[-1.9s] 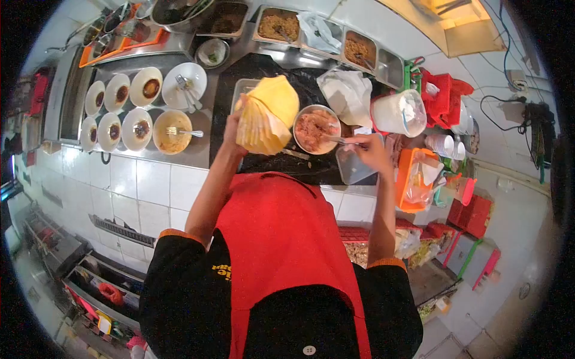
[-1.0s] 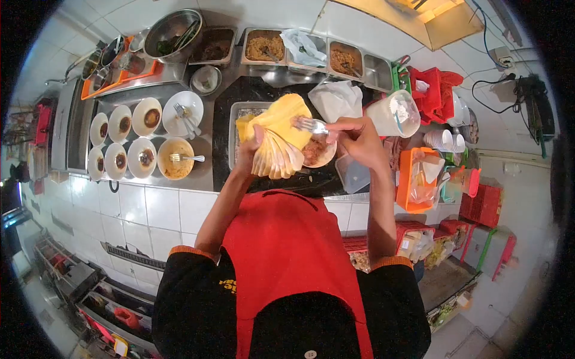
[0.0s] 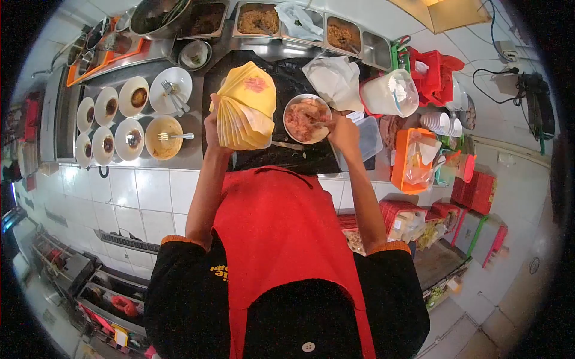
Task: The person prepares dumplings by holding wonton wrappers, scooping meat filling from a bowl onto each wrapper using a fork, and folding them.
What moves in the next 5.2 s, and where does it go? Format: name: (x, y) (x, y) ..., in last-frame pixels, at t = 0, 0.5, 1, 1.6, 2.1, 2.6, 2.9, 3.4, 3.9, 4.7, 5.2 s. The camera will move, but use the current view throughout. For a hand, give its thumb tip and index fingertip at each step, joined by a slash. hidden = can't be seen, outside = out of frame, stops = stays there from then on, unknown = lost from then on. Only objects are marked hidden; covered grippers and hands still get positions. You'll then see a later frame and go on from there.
metal fork: (325, 125) (322, 99) (312, 100) (327, 107) (294, 104) (323, 127) (321, 127) (322, 122) (324, 98) (300, 107) (288, 111)
stack of yellow wonton wrappers: (249, 90) (275, 95) (271, 89) (256, 79) (275, 89) (235, 87) (244, 91) (251, 94) (273, 91) (265, 84) (269, 98)
bunch of folded wontons: (243, 126) (263, 130) (263, 131) (248, 121) (271, 130) (225, 122) (230, 125) (239, 128) (257, 129) (255, 126) (263, 139)
left hand: (214, 99)/(238, 89) (241, 95)/(272, 92) (238, 96)/(264, 92) (219, 87)/(252, 81) (251, 92)/(281, 94) (190, 96)/(216, 84) (201, 97)/(228, 88) (207, 100)/(236, 89) (237, 100)/(264, 89) (230, 97)/(258, 91) (244, 103)/(270, 102)
right hand: (333, 128)/(330, 123) (337, 112)/(331, 100) (335, 115)/(323, 104) (334, 115)/(329, 105) (297, 122)/(304, 109) (330, 133)/(329, 127) (328, 129)/(327, 127) (331, 134)/(329, 128) (344, 115)/(335, 98) (310, 113)/(301, 103) (289, 122)/(295, 115)

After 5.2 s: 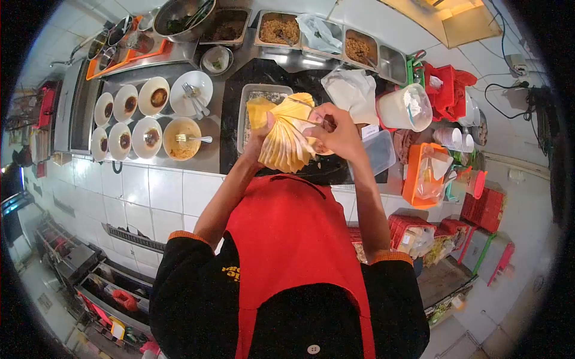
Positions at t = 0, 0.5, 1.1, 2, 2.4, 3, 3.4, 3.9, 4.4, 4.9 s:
metal fork: (307, 121) (282, 111) (308, 94) (343, 137) (339, 113) (335, 109) (332, 112) (300, 141) (340, 144) (337, 141)
stack of yellow wonton wrappers: (289, 108) (257, 102) (211, 98) (270, 117) (295, 119) (296, 110) (286, 106) (291, 105) (269, 106) (269, 107)
bunch of folded wontons: (286, 145) (270, 122) (258, 104) stops
left hand: (265, 110)/(290, 112) (258, 107)/(266, 105) (189, 100)/(200, 89) (257, 107)/(268, 104) (290, 105)/(304, 104) (286, 105)/(298, 100) (267, 92)/(288, 90) (281, 105)/(290, 103) (243, 98)/(263, 94) (246, 100)/(264, 95)
right hand: (308, 132)/(314, 125) (269, 140)/(279, 115) (306, 111)/(314, 92) (352, 142)/(351, 140) (355, 124)/(349, 114) (352, 123)/(339, 112) (347, 127)/(340, 115) (298, 144)/(300, 135) (346, 151)/(345, 148) (346, 151)/(346, 148)

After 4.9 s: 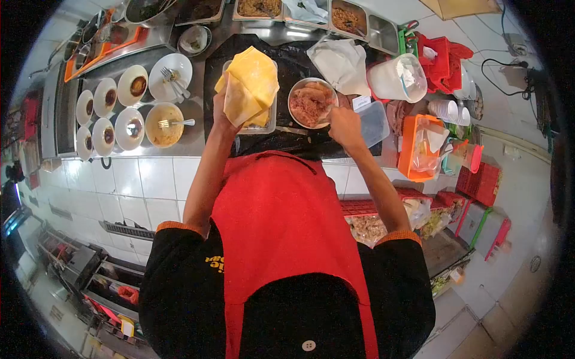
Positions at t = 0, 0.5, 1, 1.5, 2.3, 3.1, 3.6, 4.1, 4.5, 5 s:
metal fork: (327, 114) (327, 109) (333, 82) (321, 83) (331, 84) (333, 115) (331, 117) (342, 112) stops
stack of yellow wonton wrappers: (250, 83) (251, 83) (276, 90) (274, 82) (264, 82) (233, 117) (243, 136) (261, 132) (282, 122) (275, 125)
left hand: (224, 77)/(244, 71) (225, 77)/(248, 71) (253, 75)/(275, 75) (257, 75)/(275, 74) (234, 73)/(267, 67) (202, 115)/(225, 104) (216, 132)/(237, 121) (236, 126)/(257, 121) (261, 113)/(281, 107) (254, 117)/(273, 109)
right hand: (337, 123)/(336, 120) (337, 120)/(338, 119) (349, 94)/(343, 85) (341, 97)/(332, 87) (345, 99)/(339, 87) (337, 118)/(335, 113) (340, 123)/(339, 120) (357, 114)/(357, 109) (343, 117)/(342, 113) (345, 118)/(342, 109)

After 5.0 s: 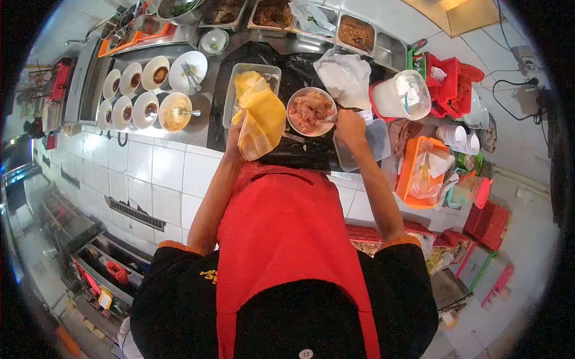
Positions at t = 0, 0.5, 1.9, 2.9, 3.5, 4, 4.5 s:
metal fork: (331, 118) (332, 120) (327, 127) (319, 115) (301, 116) (282, 116) (319, 124)
stack of yellow wonton wrappers: (261, 120) (261, 121) (246, 129) (271, 117) (265, 116) (270, 122) (240, 129)
left hand: (243, 111)/(263, 106) (244, 108)/(264, 108) (227, 122)/(247, 119) (246, 110)/(271, 106) (238, 106)/(264, 100) (256, 115)/(274, 114) (214, 124)/(233, 116)
right hand: (337, 126)/(335, 118) (342, 126)/(340, 122) (333, 132)/(331, 128) (334, 121)/(328, 114) (315, 124)/(301, 113) (283, 126)/(290, 116) (323, 129)/(320, 125)

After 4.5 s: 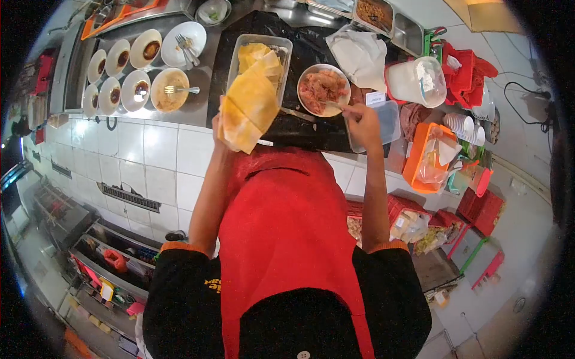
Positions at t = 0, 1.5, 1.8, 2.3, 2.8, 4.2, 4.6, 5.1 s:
metal fork: (338, 106) (347, 99) (319, 89) (327, 89) (326, 94) (382, 101) (354, 109) (343, 106)
stack of yellow wonton wrappers: (248, 109) (265, 111) (284, 105) (284, 90) (282, 88) (265, 86) (260, 110) (260, 120)
left hand: (218, 103)/(240, 94) (242, 96)/(265, 93) (259, 89)/(286, 89) (263, 89)/(282, 87) (245, 79)/(277, 73) (239, 90)/(258, 80) (225, 101)/(251, 95) (231, 109)/(255, 104)
right hand: (343, 112)/(338, 106) (354, 105)/(349, 98) (342, 100)/(329, 90) (352, 102)/(339, 92) (335, 104)/(328, 93) (377, 103)/(377, 101) (363, 115)/(362, 112) (351, 109)/(351, 108)

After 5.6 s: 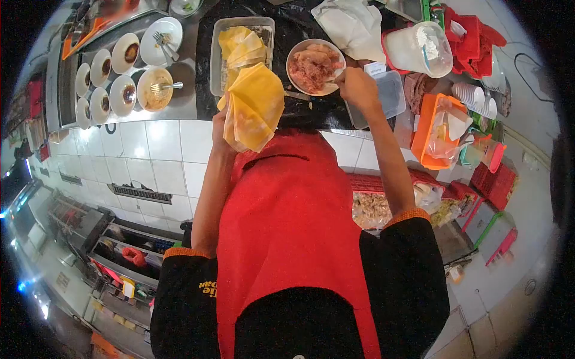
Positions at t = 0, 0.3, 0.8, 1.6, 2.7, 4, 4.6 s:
metal fork: (335, 80) (335, 83) (339, 82) (309, 67) (335, 87) (336, 81) (307, 65)
stack of yellow wonton wrappers: (254, 105) (252, 103) (252, 102) (273, 84) (237, 78) (246, 84) (258, 87)
left hand: (223, 98)/(247, 92) (223, 94)/(247, 87) (222, 92)/(246, 84) (243, 72)/(271, 67) (212, 83)/(228, 78) (213, 79)/(238, 71) (225, 76)/(254, 66)
right hand: (345, 84)/(344, 83) (345, 87)/(345, 84) (346, 88)/(343, 86) (325, 76)/(317, 66) (346, 92)/(345, 88) (348, 91)/(343, 88) (330, 76)/(321, 67)

